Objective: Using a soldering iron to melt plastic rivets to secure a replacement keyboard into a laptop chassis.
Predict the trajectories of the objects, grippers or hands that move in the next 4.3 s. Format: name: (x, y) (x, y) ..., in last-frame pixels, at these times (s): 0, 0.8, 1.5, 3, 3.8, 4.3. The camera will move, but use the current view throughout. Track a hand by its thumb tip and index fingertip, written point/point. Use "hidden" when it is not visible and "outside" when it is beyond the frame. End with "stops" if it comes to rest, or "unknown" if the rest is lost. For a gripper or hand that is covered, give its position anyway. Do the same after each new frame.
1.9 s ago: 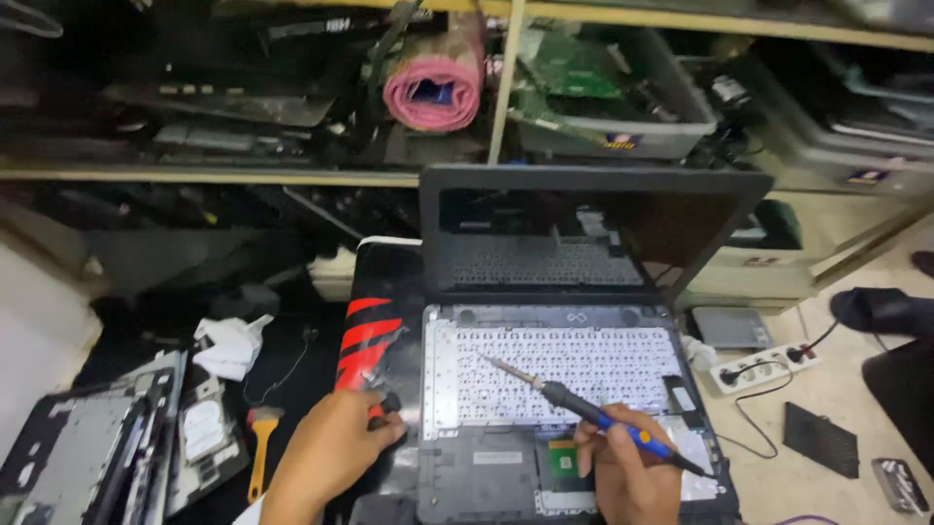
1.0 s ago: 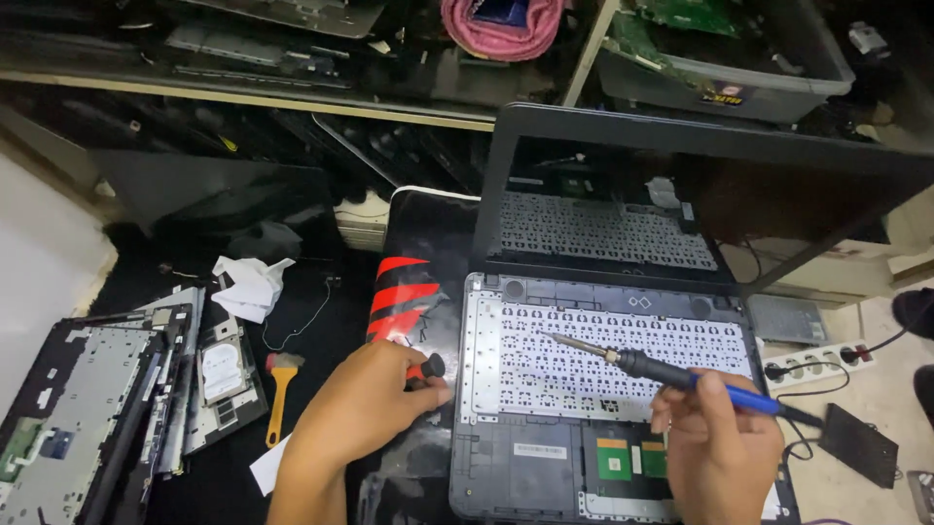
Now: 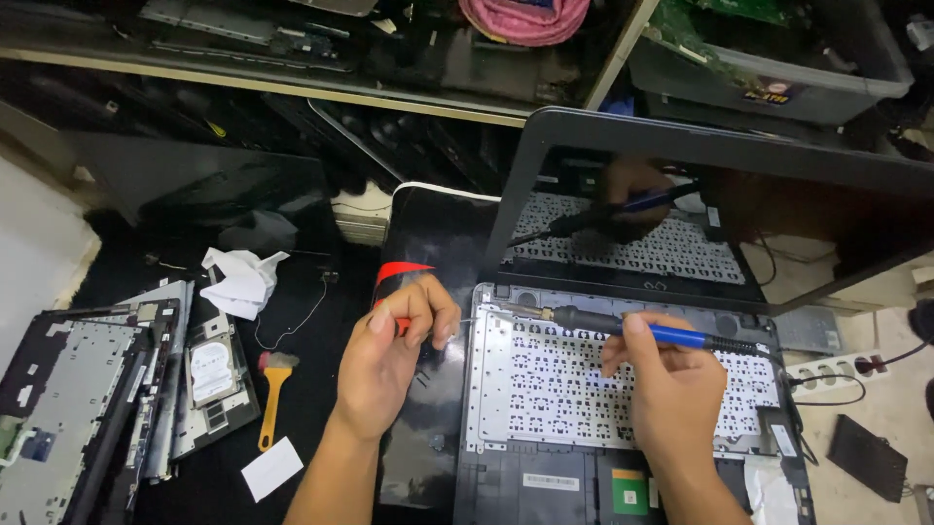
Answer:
left hand: (386, 309)/(410, 351) (411, 316)/(424, 353) stops
right hand: (631, 319)/(619, 330) (616, 322)/(604, 335) (619, 323)/(606, 335) (613, 325)/(596, 364) (614, 327)/(597, 377) (612, 324)/(596, 368)

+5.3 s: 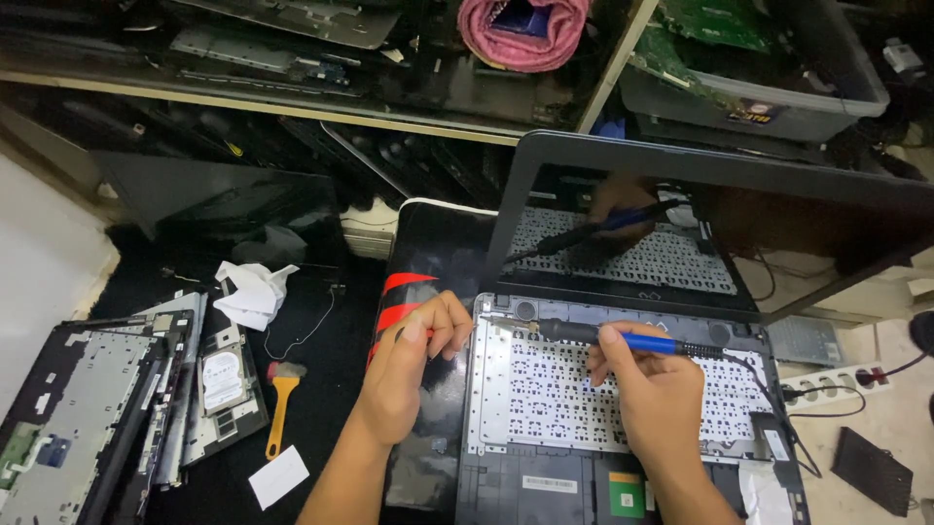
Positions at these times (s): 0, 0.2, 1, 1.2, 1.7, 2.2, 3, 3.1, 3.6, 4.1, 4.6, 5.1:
blue and black soldering iron: (578, 332) (579, 333) (583, 333) (587, 334) (598, 331) (598, 333) (597, 346) (597, 346) (602, 345) (606, 347) (610, 347) (629, 348)
red screwdriver with black cap: hidden hidden hidden hidden hidden hidden hidden hidden (400, 343) (384, 382) (431, 419) (408, 413)
left hand: (421, 322)/(429, 362) (422, 323)/(428, 361) (419, 322)/(427, 362) (417, 321)/(428, 360) (418, 324)/(429, 362) (420, 325)/(428, 364) (419, 327)/(430, 366) (419, 329)/(430, 366) (422, 331)/(430, 366) (425, 397)/(392, 395) (441, 454)/(430, 409) (448, 437)/(423, 441)
right hand: (606, 333)/(595, 344) (605, 333)/(596, 343) (612, 334)/(598, 344) (616, 332)/(601, 354) (630, 329)/(617, 341) (632, 328)/(617, 345) (631, 336)/(617, 361) (633, 337)/(622, 349) (639, 336)/(634, 342) (643, 338)/(637, 346) (647, 337)/(642, 345) (667, 339)/(659, 345)

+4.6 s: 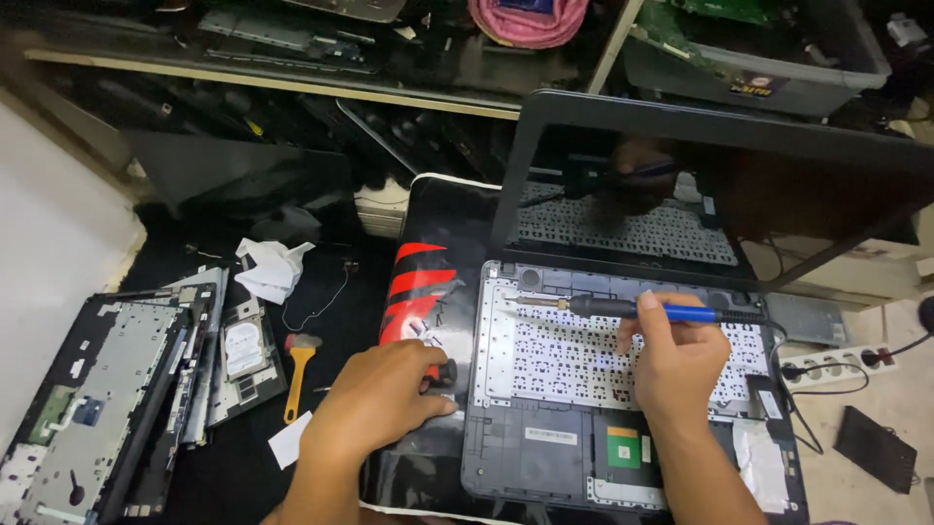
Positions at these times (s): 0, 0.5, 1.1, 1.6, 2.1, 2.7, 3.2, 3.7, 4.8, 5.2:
blue and black soldering iron: (610, 308) (628, 308) (625, 329) (617, 328) (617, 326) (618, 324) (618, 324) (618, 322) (618, 321) (626, 316)
red screwdriver with black cap: (439, 376) (418, 364) (407, 320) (409, 319) (411, 319) stops
left hand: (449, 407)/(439, 368) (456, 386)/(432, 390) (473, 319)/(485, 313) (475, 321)/(487, 312) (477, 322)/(491, 316) (479, 324)/(490, 317) (481, 324)/(491, 318) stops
right hand: (645, 297)/(641, 306) (664, 298)/(656, 305) (664, 331)/(653, 320) (652, 329)/(643, 320) (651, 326)/(643, 318) (650, 323)/(640, 317) (651, 324)/(639, 316) (651, 322)/(639, 314) (654, 321)/(642, 313) (660, 317)/(649, 312)

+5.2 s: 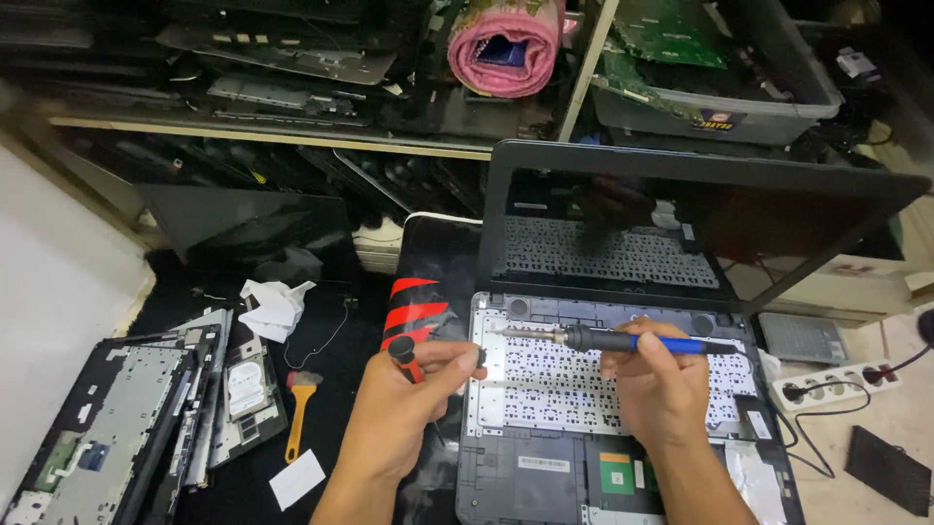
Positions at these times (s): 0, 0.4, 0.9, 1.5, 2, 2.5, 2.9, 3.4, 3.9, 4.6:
red screwdriver with black cap: (406, 356) (397, 359) (395, 361) (396, 362) (396, 362) (394, 363) (391, 360) (386, 361) (393, 363) (393, 367)
left hand: (470, 356)/(482, 353) (466, 357)/(474, 352) (460, 357)/(469, 352) (462, 360)/(472, 365) (465, 360)/(473, 366) (464, 362)/(473, 363) (458, 361)/(466, 366) (453, 360)/(458, 359) (458, 365)/(463, 361) (461, 371)/(468, 366)
right hand: (639, 340)/(628, 335) (638, 342)/(626, 340) (636, 343)/(626, 344) (635, 343)/(621, 347) (635, 344)/(623, 348) (634, 343)/(623, 344) (638, 340)/(628, 338) (633, 361)/(634, 343) stops

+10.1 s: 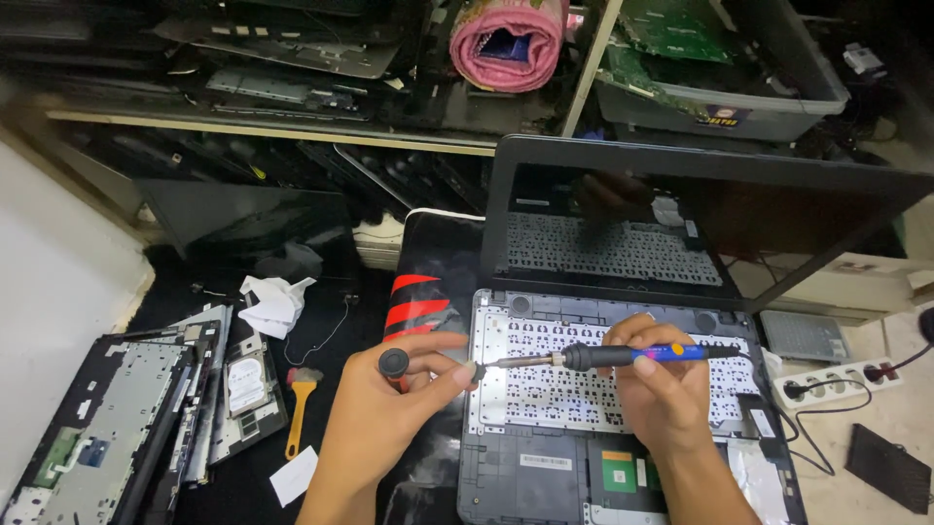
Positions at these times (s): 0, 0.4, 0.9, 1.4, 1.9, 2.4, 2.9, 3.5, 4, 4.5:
red screwdriver with black cap: (394, 366) (394, 364) (395, 363) (395, 363) (398, 363) (397, 368) (407, 375) (415, 384) (401, 365) (405, 356)
small black plastic piece: (479, 373) (479, 376) (480, 376) (480, 376) (481, 378) (481, 378) (479, 385) (484, 397) (474, 370) (482, 360)
left hand: (472, 370)/(470, 346) (470, 371)/(469, 373) (470, 373)/(467, 382) (469, 371)/(466, 378) (470, 372)/(469, 381) (471, 374)/(471, 370) (470, 381)/(463, 331) (476, 390)/(471, 338) (464, 366)/(457, 329) (474, 356)/(468, 323)

